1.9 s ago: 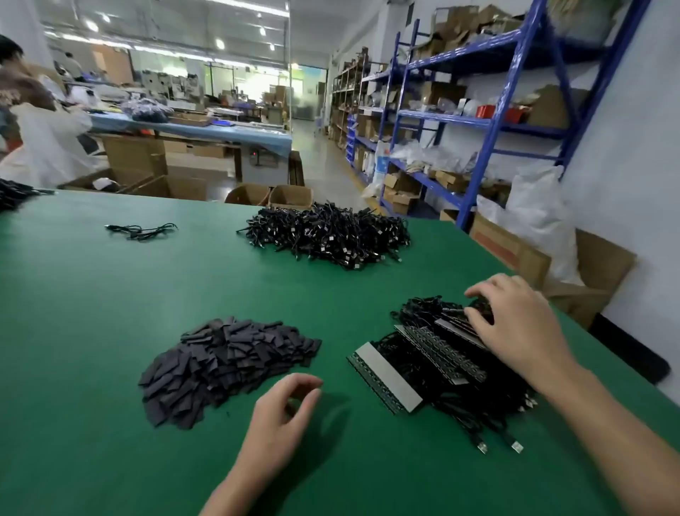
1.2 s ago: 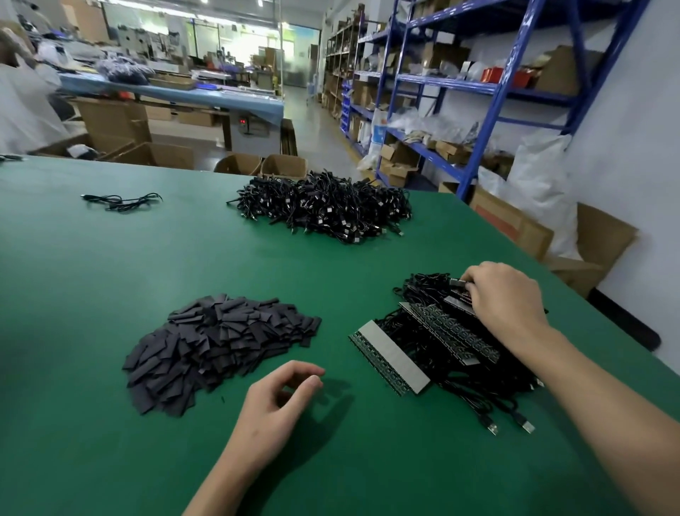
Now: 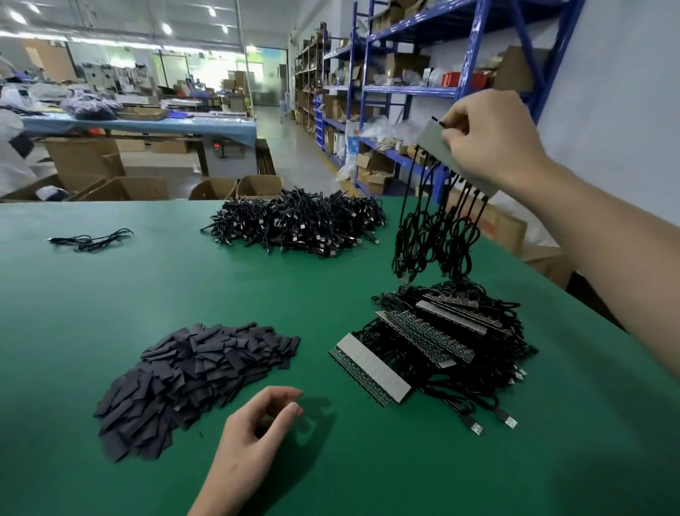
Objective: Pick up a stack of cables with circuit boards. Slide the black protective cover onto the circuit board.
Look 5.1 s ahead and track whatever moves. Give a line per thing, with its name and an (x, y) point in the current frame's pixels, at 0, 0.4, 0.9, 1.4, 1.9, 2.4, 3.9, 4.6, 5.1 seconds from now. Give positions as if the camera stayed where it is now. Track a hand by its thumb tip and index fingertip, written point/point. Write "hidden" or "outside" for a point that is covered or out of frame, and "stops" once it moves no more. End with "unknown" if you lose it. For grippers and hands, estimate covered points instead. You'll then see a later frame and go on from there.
circuit board panel with black cables: (444, 202) (391, 247) (330, 369) (297, 394) (334, 429) (323, 428) (289, 472) stops
left hand: (296, 409)/(304, 396) (379, 391)/(356, 335) (313, 331)/(313, 312) (276, 338)/(270, 313) (326, 409)/(310, 347) (268, 386)/(279, 398) (277, 403)/(282, 436) (274, 404)/(265, 456) (250, 397)/(249, 447)
right hand: (452, 127)/(445, 127) (393, 151)/(397, 158) (359, 261)/(359, 289) (320, 373)/(348, 318) (363, 386)/(338, 358) (333, 364)/(310, 374) (286, 407)/(284, 421) (281, 408)/(278, 425) (286, 410)/(279, 415)

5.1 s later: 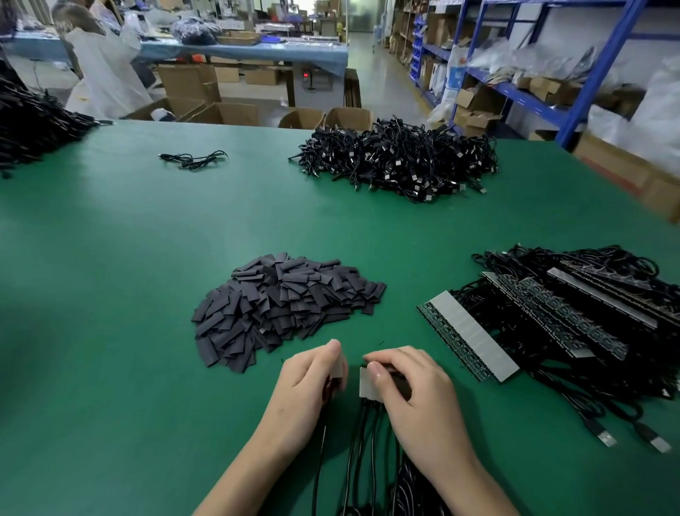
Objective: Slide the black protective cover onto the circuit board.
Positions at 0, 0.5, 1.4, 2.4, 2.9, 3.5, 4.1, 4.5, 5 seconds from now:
circuit board panel with black cables: (378, 428) (372, 430) (392, 453) stops
black USB cable with circuit board: (321, 447) (351, 361) (482, 424) (404, 341) (395, 369) (396, 361) (398, 368) (398, 375) (398, 378)
black protective cover: hidden hidden hidden (355, 359) (359, 381) (346, 368) (338, 363) stops
left hand: (339, 341)/(332, 390) (343, 343)/(378, 325) (326, 297)/(318, 270) (348, 363)/(349, 351) (354, 382)/(361, 372) (353, 372)/(350, 358) (341, 368)/(342, 353) (340, 367)/(344, 346) (340, 366)/(347, 352)
right hand: (374, 362)/(364, 364) (355, 373)/(343, 367) (456, 289)/(432, 309) (385, 341)/(388, 365) (376, 369)/(381, 395) (396, 358)/(375, 376) (388, 369)/(392, 391) (384, 375)/(391, 395) (381, 375)/(378, 380)

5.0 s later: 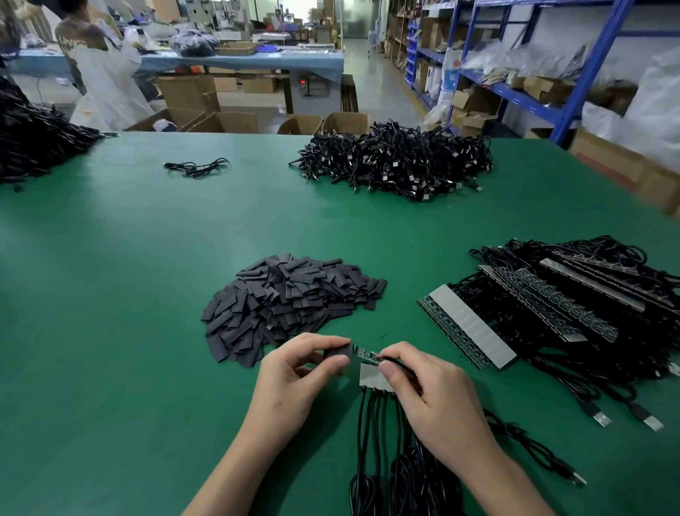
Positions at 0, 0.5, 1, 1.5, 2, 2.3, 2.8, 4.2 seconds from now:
black USB cable with circuit board: (399, 365) (399, 365) (391, 360) (393, 364) (395, 365) (394, 366) (394, 366) (411, 384)
black protective cover: (339, 352) (341, 356) (345, 362) (348, 367) (349, 370) (347, 370) (346, 366) (359, 375)
left hand: (344, 357)/(350, 342) (345, 361)/(351, 345) (349, 366)/(356, 353) (355, 373)/(360, 360) (357, 375)/(360, 362) (356, 375)/(360, 364) (351, 370)/(358, 360) (367, 379)/(370, 363)

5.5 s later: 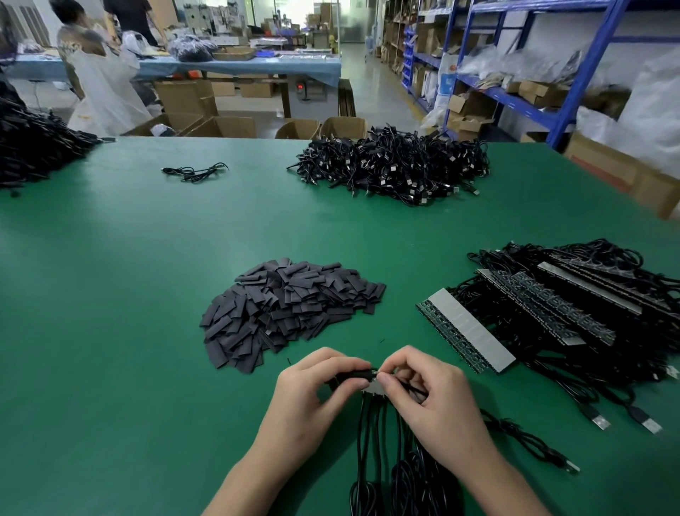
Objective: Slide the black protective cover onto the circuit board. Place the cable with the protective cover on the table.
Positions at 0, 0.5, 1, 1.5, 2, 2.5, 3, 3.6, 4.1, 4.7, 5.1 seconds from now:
circuit board panel with black cables: (393, 434) (393, 434) (393, 434) (393, 434) (393, 434) (393, 434) (393, 434) (393, 434) (381, 395) (374, 426) (376, 423)
black USB cable with circuit board: (412, 389) (412, 388) (411, 390) (408, 390) (415, 384) (411, 393) (407, 329) (349, 229) (369, 249) stops
black protective cover: (357, 376) (357, 375) (355, 374) (351, 369) (363, 355) (360, 357) (360, 280) (316, 238) (310, 233) stops
left hand: (363, 378)/(366, 365) (366, 381)/(369, 363) (360, 373)/(367, 366) (359, 372)/(364, 357) (348, 364)/(350, 341) (344, 355)/(349, 344) (332, 347)/(326, 324) (381, 383)/(369, 356) (369, 375)/(360, 353) (357, 364)/(354, 371) (359, 360)/(342, 391)
right hand: (381, 379)/(384, 383) (383, 376)/(384, 381) (378, 376)/(377, 383) (376, 379)/(377, 373) (387, 367)/(388, 373) (376, 375)/(377, 377) (399, 333)/(394, 336) (352, 223)/(352, 227) (347, 286)/(343, 300) (357, 370)/(356, 368) (366, 363)/(365, 369)

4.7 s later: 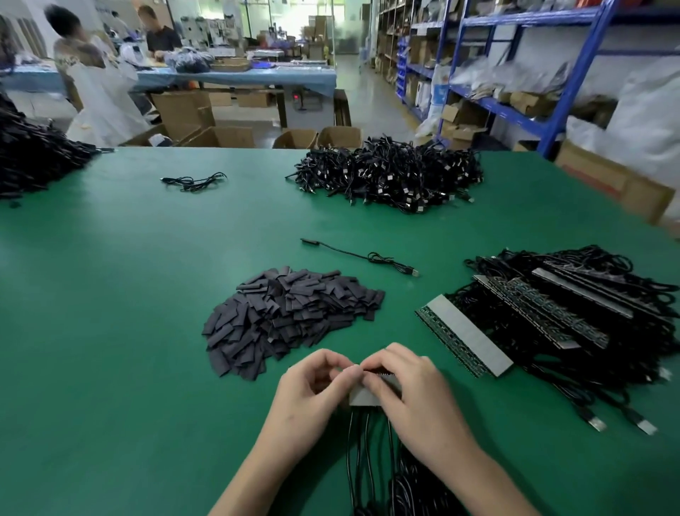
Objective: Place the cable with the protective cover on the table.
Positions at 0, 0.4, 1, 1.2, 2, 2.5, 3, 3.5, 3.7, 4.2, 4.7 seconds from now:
circuit board panel with black cables: (378, 430) (379, 428) (375, 427) (373, 427) (369, 427) (386, 436) (395, 442) (398, 454) stops
black USB cable with circuit board: hidden hidden hidden hidden hidden hidden hidden hidden hidden (335, 463) (366, 373)
left hand: (359, 370)/(357, 377) (361, 366)/(345, 397) (357, 359)/(344, 393) (362, 351)/(358, 393) (353, 350)/(354, 397) (358, 358)/(355, 402) (369, 365)/(360, 408) (372, 367)/(379, 412) (371, 365)/(365, 418) (346, 349)/(341, 398) (336, 345)/(371, 346)
right hand: (359, 376)/(358, 374) (368, 369)/(367, 375) (368, 360)/(370, 382) (368, 358)/(376, 384) (362, 361)/(367, 384) (360, 374)/(361, 389) (365, 386)/(373, 401) (362, 397)/(384, 410) (360, 398)/(377, 413) (362, 397)/(369, 403) (353, 376)/(350, 389)

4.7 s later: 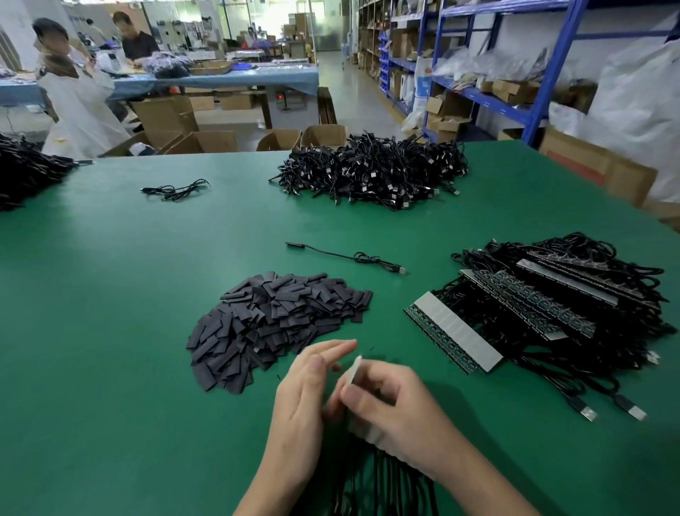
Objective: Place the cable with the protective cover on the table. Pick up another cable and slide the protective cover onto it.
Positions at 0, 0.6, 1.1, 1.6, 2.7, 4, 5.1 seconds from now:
black USB cable with circuit board: (351, 381) (404, 375) (400, 392) (405, 391) (408, 394) stops
black protective cover: hidden hidden (275, 315) (357, 386) (336, 380) stops
left hand: (318, 354)/(356, 351) (296, 320)/(299, 306) (284, 310)/(286, 306) (344, 383)/(347, 377) (344, 392)/(343, 370) stops
right hand: (336, 386)/(334, 398) (376, 362)/(402, 375) (370, 384)/(388, 399) (369, 384)/(362, 390) (377, 378)/(393, 409) stops

